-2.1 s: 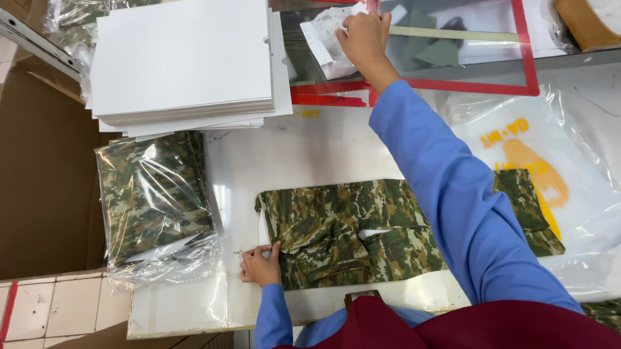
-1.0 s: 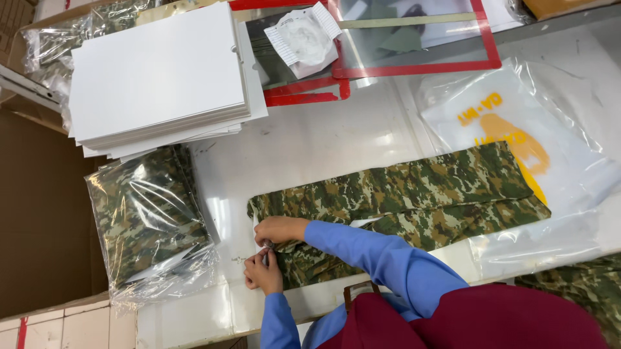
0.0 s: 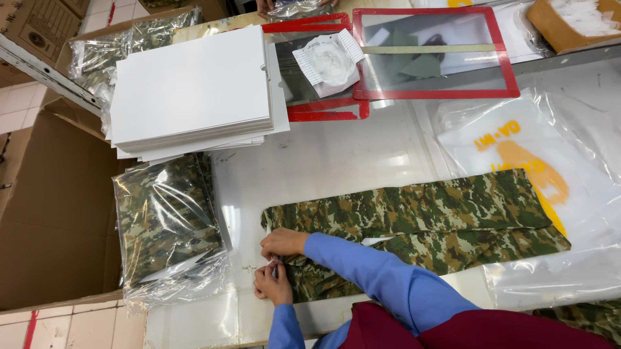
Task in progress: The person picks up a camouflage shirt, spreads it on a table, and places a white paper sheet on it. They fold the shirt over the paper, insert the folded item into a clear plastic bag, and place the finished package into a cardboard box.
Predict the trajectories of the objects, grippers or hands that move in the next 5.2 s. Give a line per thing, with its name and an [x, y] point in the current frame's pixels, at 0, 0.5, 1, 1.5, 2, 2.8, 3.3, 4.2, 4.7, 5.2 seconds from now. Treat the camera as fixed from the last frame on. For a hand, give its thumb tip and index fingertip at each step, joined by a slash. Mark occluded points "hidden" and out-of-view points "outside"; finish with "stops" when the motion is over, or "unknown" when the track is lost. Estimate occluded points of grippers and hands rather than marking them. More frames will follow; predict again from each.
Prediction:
camouflage garment: [408, 231] [414, 227] [414, 232] [394, 239] [336, 239] [333, 181] [337, 212] [338, 207] stops
clear plastic bag with yellow emblem: [539, 199] [539, 199] [539, 199] [539, 199] [539, 199] [539, 199] [539, 199] [537, 201] [529, 172] [339, 198]
clear plastic bag with yellow emblem: hidden hidden hidden hidden hidden hidden hidden hidden [494, 200] [444, 196]
left hand: [279, 264]/[281, 266] [277, 262]/[277, 263] [279, 261]/[276, 266] [266, 261]/[250, 263] [259, 269]/[254, 268] [311, 230]/[303, 235] [309, 279]/[304, 281] [298, 288]/[294, 278] [342, 266]/[333, 251] [321, 293]/[321, 292]
right hand: [271, 264]/[274, 262] [272, 259]/[251, 274] [291, 264]/[264, 264] [497, 205]/[530, 200] [334, 314]/[299, 290] [364, 215]/[368, 221] [422, 251]/[422, 239] [487, 244]/[499, 244] [512, 165]/[502, 161] [350, 271]/[345, 266]

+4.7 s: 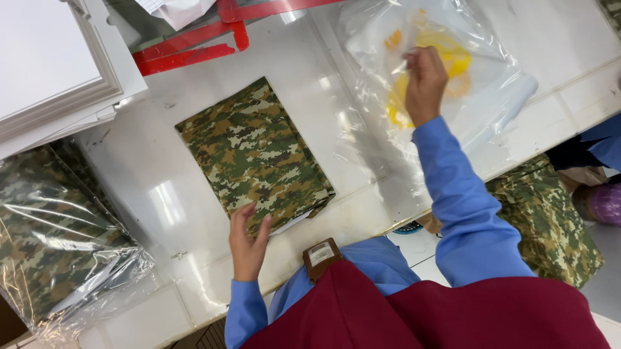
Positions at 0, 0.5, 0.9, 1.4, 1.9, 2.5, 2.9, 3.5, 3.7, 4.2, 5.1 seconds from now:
camouflage garment: [255, 158] [255, 158] [255, 158] [255, 158] [255, 158] [255, 158] [255, 158] [260, 189] [257, 187] [249, 201] [251, 192]
clear plastic bag with yellow emblem: [427, 78] [232, 163] [237, 170] [231, 161] [240, 153] [179, 99] [178, 68] [171, 115] [168, 132] [166, 130] [192, 124]
clear plastic bag with yellow emblem: [403, 111] [353, 122] [353, 122] [353, 122] [353, 122] [353, 122] [353, 122] [353, 122] [353, 122] [353, 122] [381, 140]
left hand: [269, 223]/[257, 209] [261, 251]/[263, 248] [270, 226]/[266, 240] [241, 228]/[216, 223] [254, 247]/[225, 232] [202, 188]/[172, 177] [164, 116]/[162, 111] [218, 207]/[195, 181] [229, 223]/[203, 209] [249, 116]/[247, 112] [211, 219]/[178, 210]
right hand: [416, 68]/[406, 65] [284, 221]/[278, 217] [269, 228]/[269, 229] [260, 233]/[260, 232] [338, 183]/[338, 159] [279, 128]/[272, 114] [238, 60]/[238, 48] [268, 116]/[263, 104] [280, 117]/[281, 106] [260, 141]/[264, 124] [423, 139]/[417, 131]

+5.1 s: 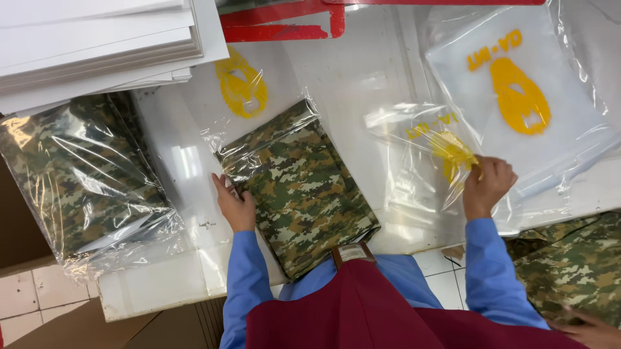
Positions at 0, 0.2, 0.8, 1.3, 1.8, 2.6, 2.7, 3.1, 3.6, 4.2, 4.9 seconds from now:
camouflage garment: [299, 189] [299, 189] [299, 189] [299, 189] [299, 189] [304, 138] [298, 133] [271, 148] outside [41, 213] [40, 172]
clear plastic bag with yellow emblem: [252, 102] [253, 99] [263, 98] [266, 107] [300, 143] [302, 130] [299, 130] [278, 144] [275, 314] [57, 214] [55, 180]
clear plastic bag with yellow emblem: [437, 160] [487, 107] [490, 116] stops
left hand: [242, 197]/[212, 181] [234, 182]/[218, 177] [241, 176]/[238, 171] [252, 192]/[250, 186] [273, 239]/[271, 232] [304, 225]/[306, 218] [305, 228]/[307, 223] [302, 243]/[304, 233] outside outside/[207, 345] unknown
right hand: [480, 169]/[478, 159] [507, 124]/[551, 96] [332, 132]/[331, 123] [343, 141]/[343, 137] [383, 207]/[381, 211] [322, 214]/[323, 210] [316, 210]/[318, 206] [383, 179]/[384, 169] [341, 259]/[317, 225] [117, 207]/[110, 183] [103, 186]/[99, 163]

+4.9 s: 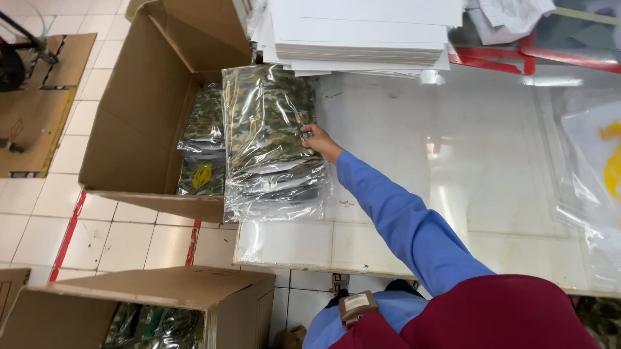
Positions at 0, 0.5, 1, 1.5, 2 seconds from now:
camouflage garment: [270, 121] [286, 134] hidden hidden hidden
clear plastic bag with yellow emblem: [272, 131] [285, 144] hidden hidden hidden
second camouflage garment: [597, 320] [597, 320] [597, 320] outside outside
right hand: [295, 147]/[295, 131] [388, 254]/[385, 248] outside outside outside

